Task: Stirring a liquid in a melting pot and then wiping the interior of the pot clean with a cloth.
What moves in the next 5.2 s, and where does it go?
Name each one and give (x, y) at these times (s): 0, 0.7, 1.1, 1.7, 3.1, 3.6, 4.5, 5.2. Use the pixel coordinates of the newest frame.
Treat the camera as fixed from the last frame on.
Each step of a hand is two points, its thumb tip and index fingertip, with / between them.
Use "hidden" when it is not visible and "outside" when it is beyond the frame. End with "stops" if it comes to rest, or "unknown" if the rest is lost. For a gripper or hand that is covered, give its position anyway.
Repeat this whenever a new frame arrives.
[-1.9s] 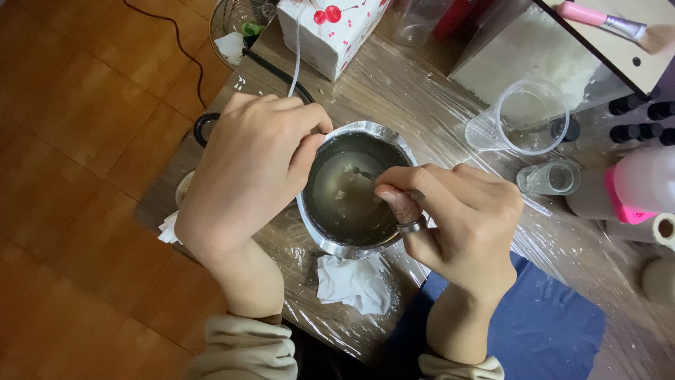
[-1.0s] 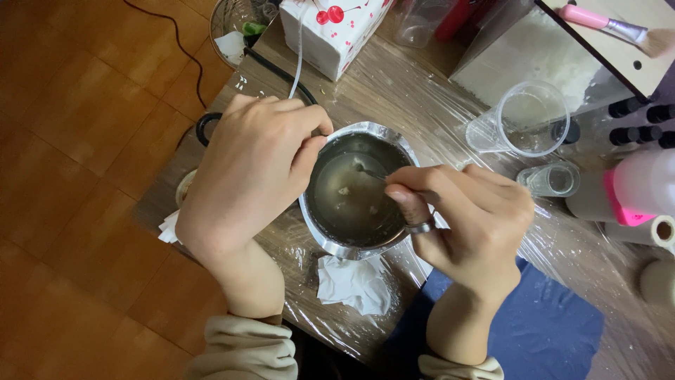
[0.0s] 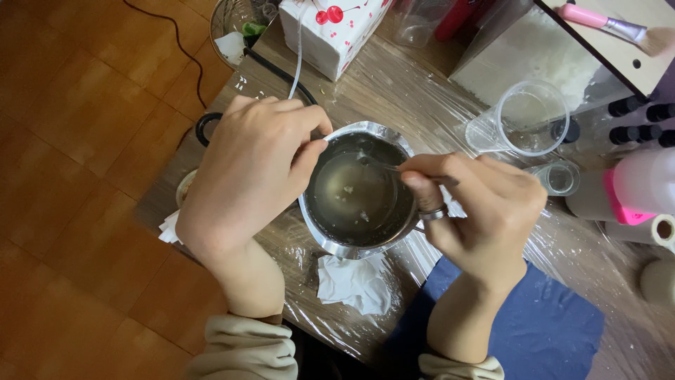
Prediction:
thin metal stirring spatula: (403, 170) (430, 157) (426, 162) (413, 173) (377, 224) (375, 222) (416, 204) (404, 210)
right hand: (412, 171)/(407, 172) (451, 143)/(434, 154) (441, 153)/(427, 160) (422, 171)/(416, 179) (378, 237)/(378, 239) (380, 232)/(373, 229) (422, 195)/(417, 213) (401, 207)/(400, 217)

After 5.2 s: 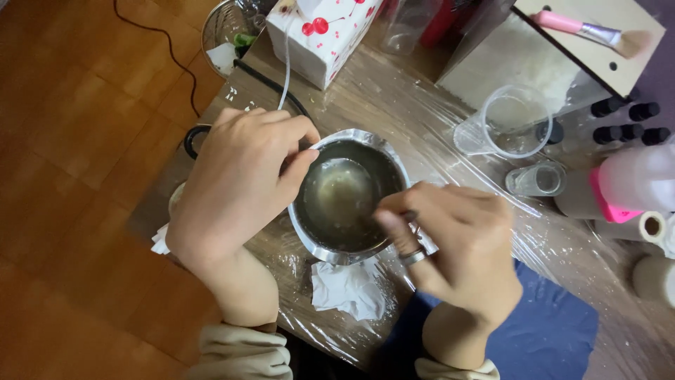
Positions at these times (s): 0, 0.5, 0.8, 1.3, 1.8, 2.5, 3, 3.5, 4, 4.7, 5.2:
left hand: (312, 151)/(310, 158) (325, 163)/(346, 171) (326, 230)/(345, 184) (315, 219)/(368, 160) (315, 216)/(360, 155) (319, 202)/(354, 156) unknown
right hand: (385, 212)/(386, 222) (396, 198)/(397, 208) (370, 220)/(365, 203) (365, 220)/(366, 205) (368, 218)/(372, 203) (375, 205)/(375, 192) (367, 187)/(365, 170) (350, 200)/(335, 157) (372, 214)/(377, 196) (403, 197)/(403, 207) (411, 202)/(414, 203)

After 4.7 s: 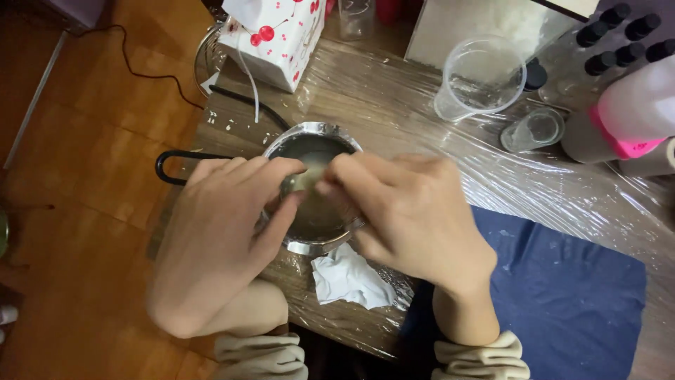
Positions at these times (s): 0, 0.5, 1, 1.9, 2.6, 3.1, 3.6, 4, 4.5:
left hand: (294, 193)/(303, 178) (284, 186)/(298, 178) (280, 198)/(295, 177) (267, 199)/(289, 172) (257, 209)/(292, 169) (265, 199)/(284, 176) (270, 192)/(274, 178) (258, 210)/(291, 167) (284, 192)/(299, 177)
right hand: (335, 185)/(342, 195) (356, 189)/(354, 189) (332, 180)/(343, 188) (318, 219)/(310, 197) (319, 220)/(304, 200) (330, 201)/(322, 191) (339, 176)/(333, 180) (319, 209)/(304, 199) (327, 190)/(345, 202)

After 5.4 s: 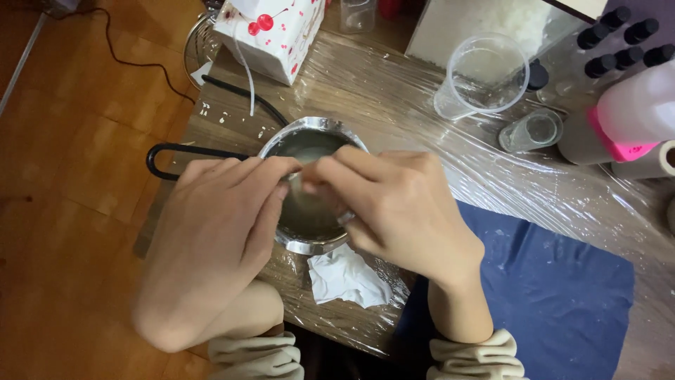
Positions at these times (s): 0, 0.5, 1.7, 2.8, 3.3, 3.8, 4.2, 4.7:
thin metal stirring spatula: hidden (341, 166) (399, 148) (356, 154) (338, 156) (318, 181) (349, 190) (360, 178)
left hand: (277, 185)/(296, 177) (276, 186)/(296, 179) (267, 186)/(292, 177) (258, 187)/(283, 184) (263, 186)/(285, 183) stops
right hand: (330, 185)/(326, 187) (336, 164)/(341, 172) (416, 121)/(395, 144) (362, 138)/(363, 157) (352, 148)/(349, 160) (322, 182)/(318, 183) (345, 183)/(352, 195) (361, 165)/(360, 181)

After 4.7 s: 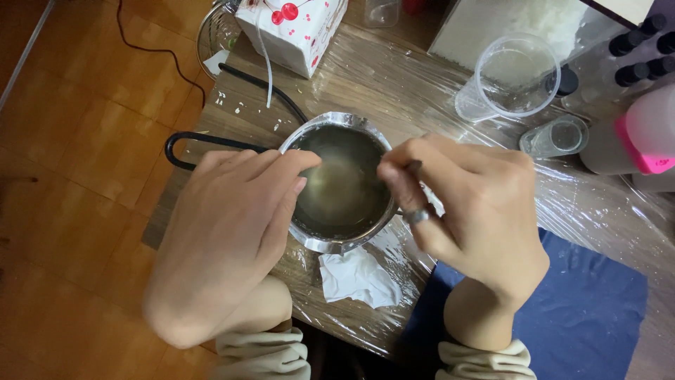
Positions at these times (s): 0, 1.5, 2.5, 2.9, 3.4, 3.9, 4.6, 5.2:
thin metal stirring spatula: (392, 175) (358, 173) (389, 184) (368, 170) (349, 179) (350, 176) (395, 187) (424, 192)
right hand: (395, 162)/(391, 178) (360, 171)/(351, 172) (390, 172)/(391, 187) (379, 172)/(376, 175) (372, 189)/(355, 190) (368, 180)/(365, 188) (411, 195)/(388, 196) (442, 200)/(414, 200)

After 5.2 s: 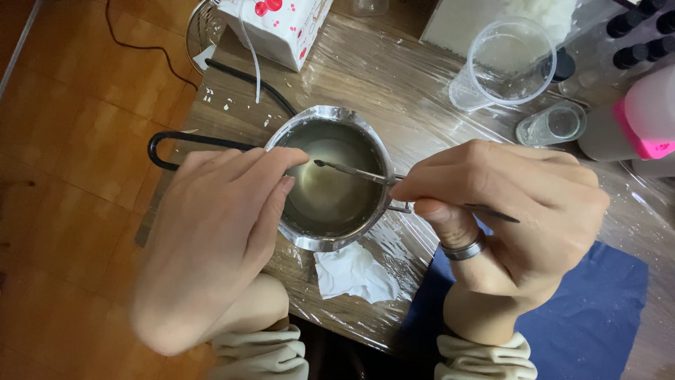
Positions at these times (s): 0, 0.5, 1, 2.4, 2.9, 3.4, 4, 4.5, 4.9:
thin metal stirring spatula: (409, 188) (407, 185) (391, 188) (406, 189) (465, 125) (484, 134) (582, 138) (565, 127) (449, 129)
left hand: (282, 178)/(303, 169) (281, 177)/(301, 168) (280, 177)/(300, 171) (281, 176)/(300, 168) (290, 180)/(294, 188) (319, 185)/(321, 165) (306, 159)/(316, 156) unknown
right hand: (427, 197)/(401, 196) (428, 200)/(396, 189) (417, 212)/(381, 203) (428, 187)/(402, 200) (564, 74)/(500, 107) (596, 99)/(507, 122) outside/(551, 121) (625, 111)/(530, 125) (474, 145)/(421, 132)

